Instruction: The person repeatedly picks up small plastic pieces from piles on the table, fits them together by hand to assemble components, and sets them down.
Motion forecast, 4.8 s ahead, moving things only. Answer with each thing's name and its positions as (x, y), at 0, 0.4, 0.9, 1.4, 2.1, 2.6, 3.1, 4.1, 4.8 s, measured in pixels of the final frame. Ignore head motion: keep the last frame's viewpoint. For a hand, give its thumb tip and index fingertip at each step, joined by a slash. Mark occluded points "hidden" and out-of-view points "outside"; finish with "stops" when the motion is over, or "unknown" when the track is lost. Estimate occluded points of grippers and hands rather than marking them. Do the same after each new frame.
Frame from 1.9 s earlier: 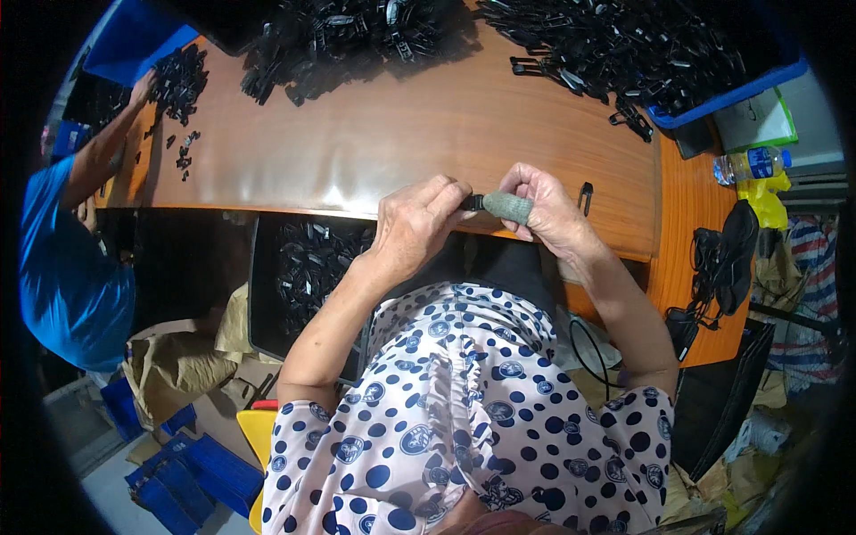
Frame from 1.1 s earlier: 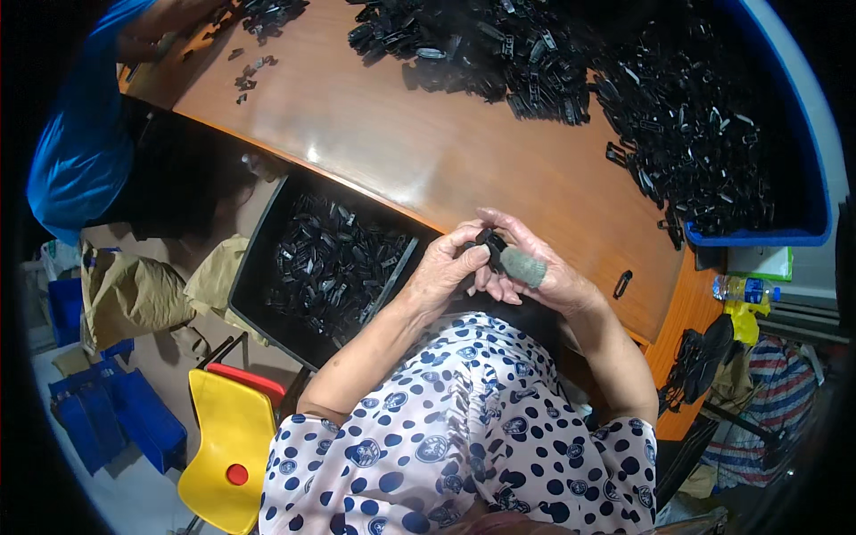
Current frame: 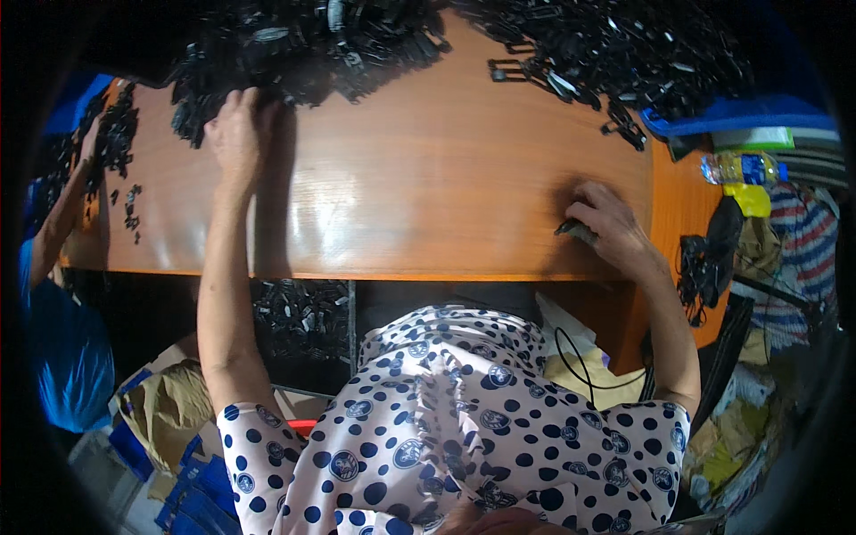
black plastic loop piece: (563, 229) (512, 194) (510, 277) (518, 302) (491, 291) (465, 205) hidden hidden hidden
black plastic clip body: hidden (353, 165) (458, 263) (488, 287) (475, 286) (458, 200) hidden hidden hidden
black plastic loop piece: hidden hidden hidden hidden hidden hidden hidden (463, 191) (463, 220)
left hand: (267, 103)/(254, 91) (346, 182)/(347, 159) (471, 279)/(471, 256) (487, 300)/(502, 270) (480, 302)/(476, 279) (457, 217)/(468, 200) (336, 105)/(342, 84) (411, 229)/(417, 214) (436, 234)/(434, 210)
right hand: (581, 227)/(575, 214) (516, 206)/(523, 200) (534, 282)/(524, 257) (521, 309)/(524, 287) (499, 286)/(497, 278) (466, 223)/(443, 175) (522, 85)/(514, 69) (515, 141)/(486, 115) (475, 229)/(466, 212)

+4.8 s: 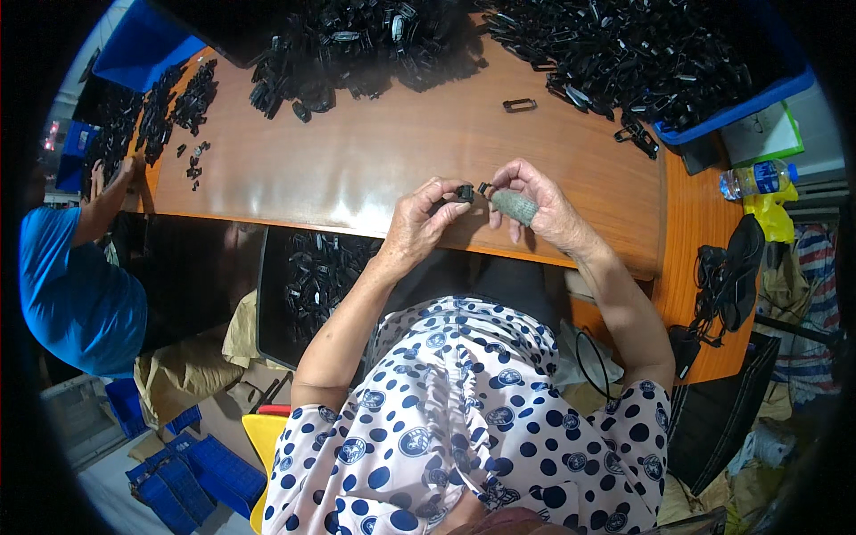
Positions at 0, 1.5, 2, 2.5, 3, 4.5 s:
black plastic clip body: (460, 194) (338, 234) hidden hidden hidden hidden
black plastic loop piece: (487, 190) (339, 234) hidden hidden hidden hidden
black plastic loop piece: (519, 104) (519, 104) (510, 106) (504, 112) (460, 188) hidden
black plastic clip body: hidden hidden hidden (318, 124) (438, 190) hidden
left hand: (464, 208)/(464, 189) (333, 236)/(353, 213) (293, 131)/(284, 131) (325, 131)/(320, 130) (439, 204)/(436, 178) (484, 145)/(494, 147)
right hand: (496, 199)/(491, 187) (341, 242)/(334, 217) (514, 110)/(512, 96) (508, 114)/(510, 101) (478, 188)/(483, 173) (505, 171)/(496, 147)

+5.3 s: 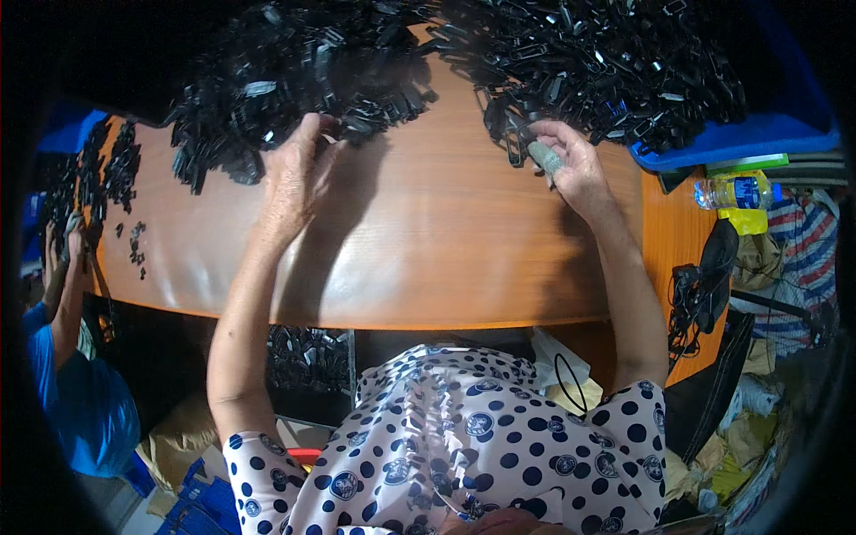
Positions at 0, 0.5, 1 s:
black plastic clip body: (325, 139) (383, 256) (445, 310)
black plastic loop piece: (527, 136) (499, 191) (483, 323)
left hand: (337, 141)/(330, 125) (372, 262)/(376, 231) (448, 325)/(447, 298)
right hand: (533, 148)/(528, 133) (505, 216)/(502, 192) (505, 328)/(498, 297)

